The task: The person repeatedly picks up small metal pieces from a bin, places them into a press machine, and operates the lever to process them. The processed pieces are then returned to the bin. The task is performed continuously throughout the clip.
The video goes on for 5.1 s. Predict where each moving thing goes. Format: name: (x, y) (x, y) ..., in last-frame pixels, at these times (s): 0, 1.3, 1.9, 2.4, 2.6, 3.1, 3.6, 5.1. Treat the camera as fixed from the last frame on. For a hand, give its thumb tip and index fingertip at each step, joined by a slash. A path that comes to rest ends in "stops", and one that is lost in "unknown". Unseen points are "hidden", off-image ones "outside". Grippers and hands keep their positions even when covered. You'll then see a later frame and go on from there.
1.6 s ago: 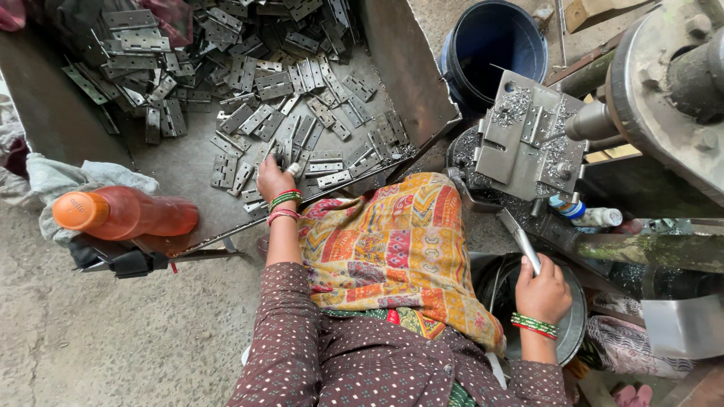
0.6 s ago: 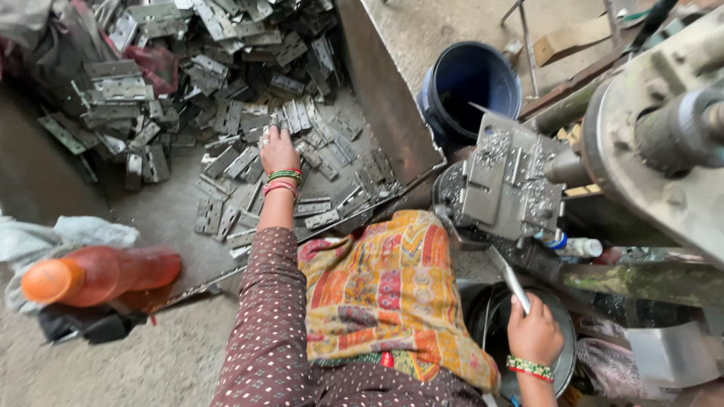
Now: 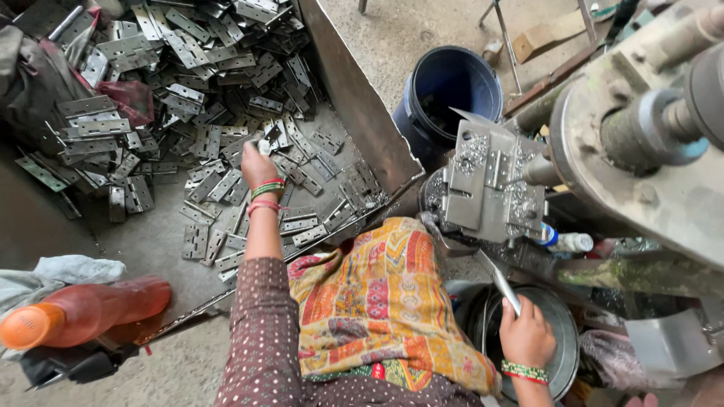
metal press lever: (499, 280) (493, 283) (462, 284) (460, 282) (473, 285) (460, 284) (484, 284) (484, 283)
steel hinge: (266, 144) (488, 175) (487, 181) (487, 168) (490, 162) (487, 161) (481, 231) (489, 210)
left hand: (261, 140)/(255, 138) (476, 213)/(472, 206) (475, 211)/(472, 206) (474, 198)/(470, 195) (473, 197)/(470, 197) (475, 183)/(471, 182) (473, 250)/(478, 238) (480, 233)/(474, 224)
right hand: (509, 301)/(519, 299) (492, 301)/(506, 299) (451, 320)/(479, 298) (450, 319)/(478, 297) (461, 324)/(490, 301) (446, 321)/(475, 297) (482, 307)/(498, 308) (483, 307)/(499, 307)

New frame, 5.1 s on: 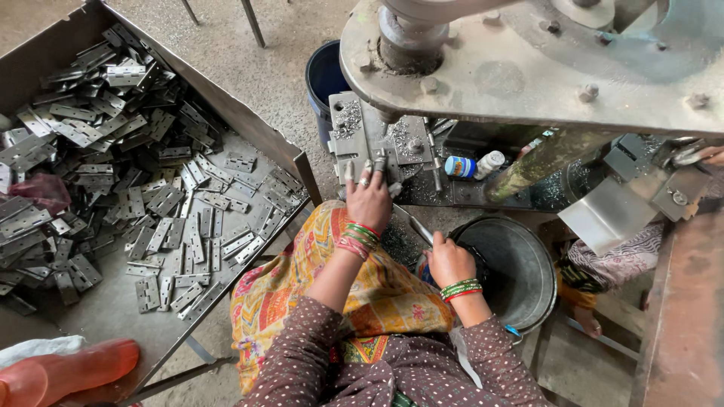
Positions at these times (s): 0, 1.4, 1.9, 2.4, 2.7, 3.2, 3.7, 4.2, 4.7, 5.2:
metal press lever: (419, 228) (414, 242) (413, 241) (427, 216) (437, 216) (447, 216) (435, 216) (419, 221) stops
steel hinge: (379, 159) (372, 130) (368, 121) (377, 121) (377, 121) (377, 121) (377, 121) (377, 121) (377, 121) hidden
steel hinge: hidden hidden hidden hidden (163, 196) (165, 194) (194, 196) (352, 164) (364, 169) (380, 151)
left hand: (386, 183)/(381, 179) (376, 162)/(376, 164) (375, 153)/(375, 158) (274, 199)/(261, 190) (184, 207)/(170, 194) (178, 201)/(180, 191) (189, 206)/(174, 196) (345, 181)/(341, 160) (368, 194)/(376, 175) (393, 166)/(392, 164)
right hand: (425, 250)/(439, 244) (418, 280)/(435, 248) (416, 276)/(435, 244) (443, 236)/(450, 220) (454, 236)/(464, 225) (460, 237)/(476, 229) (449, 236)/(465, 233) (428, 240)/(442, 240) (423, 238)/(437, 238) (424, 239)/(437, 236)

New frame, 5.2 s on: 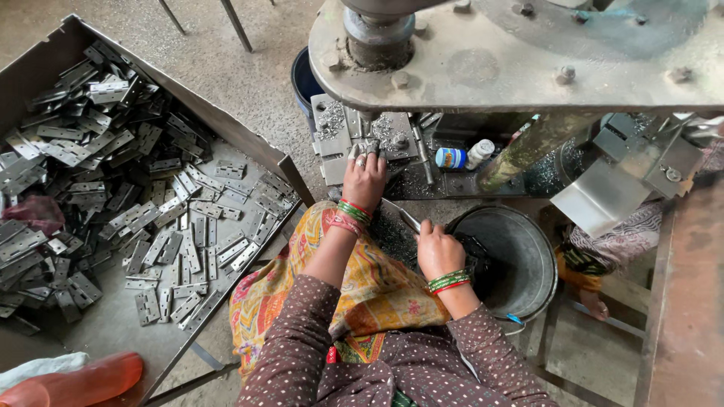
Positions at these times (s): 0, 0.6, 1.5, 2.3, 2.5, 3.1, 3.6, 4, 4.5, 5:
metal press lever: (408, 220) (410, 223) (411, 222) (406, 233) (407, 236) (407, 237) (410, 220) stops
steel hinge: (365, 149) (367, 155) (357, 137) (356, 127) (357, 129) (354, 123) (363, 173) (358, 145) (343, 152) (359, 139)
left hand: (380, 164)/(378, 161) (379, 184)/(380, 168) (370, 167)/(365, 165) (367, 155)/(364, 151) (366, 163)/(364, 162) (361, 149)/(361, 150) (376, 198)/(371, 189) (362, 167)/(359, 159) (339, 171)/(325, 152) (370, 169)/(365, 163)
right hand: (416, 235)/(429, 231) (415, 233)/(428, 231) (424, 238)/(433, 231) (418, 268)/(430, 242) (415, 278)/(428, 242) (414, 278)/(428, 241) (415, 242)/(425, 225) stops

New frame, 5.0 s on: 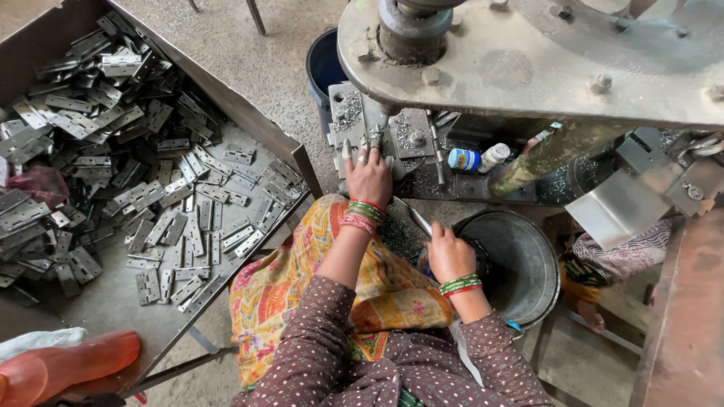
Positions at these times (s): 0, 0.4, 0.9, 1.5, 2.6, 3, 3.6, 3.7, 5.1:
metal press lever: (417, 219) (416, 235) (413, 235) (412, 232) (421, 211) (425, 215) (431, 206) (437, 206) (423, 212)
steel hinge: (374, 133) (376, 134) (376, 132) (373, 118) (378, 114) stops
steel hinge: hidden hidden hidden hidden hidden hidden (185, 165) (184, 162) (382, 154)
left hand: (382, 165)/(378, 158) (380, 169)/(377, 165) (380, 169)/(377, 160) (377, 151)/(375, 152) (366, 238)/(374, 220) (373, 288)/(391, 266) (237, 192)/(224, 172) (218, 174)/(201, 157) (391, 189)/(387, 166)
right hand: (427, 243)/(437, 231) (421, 272)/(435, 242) (416, 275)/(432, 240) (420, 263)/(434, 234) (419, 243)/(424, 219) (412, 246)/(405, 245) (451, 208)/(451, 209) (456, 206)/(456, 206) (436, 211)/(436, 209)

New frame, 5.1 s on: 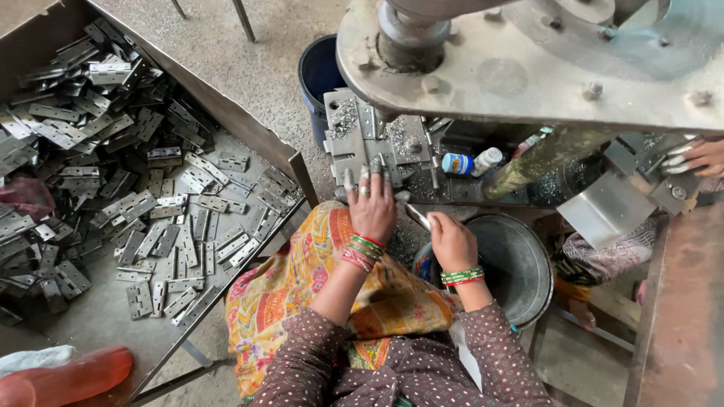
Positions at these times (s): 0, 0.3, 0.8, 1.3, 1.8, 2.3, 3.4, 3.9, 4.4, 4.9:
metal press lever: (419, 217) (413, 216) (411, 240) (408, 238) (413, 236) (416, 231) (411, 223) (412, 225) (413, 225) (408, 240)
steel hinge: (378, 161) (371, 140) (371, 137) (370, 133) (367, 124) (364, 124) (394, 189) (369, 155) (378, 159) (370, 141)
left hand: (387, 196)/(382, 172) (378, 173)/(374, 170) (378, 171)/(374, 163) (377, 169)/(374, 165) (376, 152)/(372, 148) (372, 154)/(371, 153) (381, 196)/(381, 185) (369, 168)/(367, 156) (386, 183)/(377, 179) (376, 172)/(373, 170)
right hand: (432, 216)/(431, 214) (425, 222)/(428, 214) (426, 268)/(429, 249) (423, 261)/(430, 241) (428, 255)/(436, 246) (423, 263)/(438, 246) (422, 245)/(433, 240) (421, 243)/(434, 238) (422, 243)/(435, 238) (420, 267)/(429, 246)

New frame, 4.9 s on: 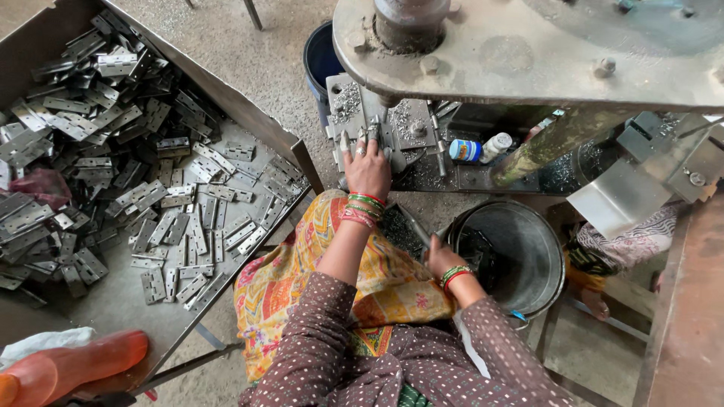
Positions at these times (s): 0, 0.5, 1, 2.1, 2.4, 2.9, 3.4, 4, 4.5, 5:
metal press lever: (415, 227) (422, 216) (422, 218) (438, 201) (447, 203) (443, 204) (423, 208) (418, 208) (416, 227) (416, 227)
steel hinge: (374, 127) (371, 113) (370, 111) (376, 104) (376, 104) (376, 104) (376, 104) hidden hidden hidden
steel hinge: hidden hidden hidden hidden (143, 195) (159, 200) (339, 152) (371, 130) (369, 120) (370, 110)
left hand: (381, 159)/(378, 157) (380, 143)/(377, 143) (379, 147)/(378, 150) (177, 198)/(165, 182) (160, 188)/(159, 182) (166, 199)/(163, 188) (336, 161)/(332, 140) (379, 157)/(375, 143) (378, 146)/(377, 143) (379, 144)/(378, 141)
right hand: (428, 254)/(437, 233) (432, 243)/(443, 229) (428, 252)/(443, 223) (454, 222)/(465, 211) (460, 223)/(476, 216) (454, 223)/(473, 220) (429, 225)/(446, 225) (425, 224)/(439, 225) (423, 256)/(434, 238) (421, 256)/(436, 228)

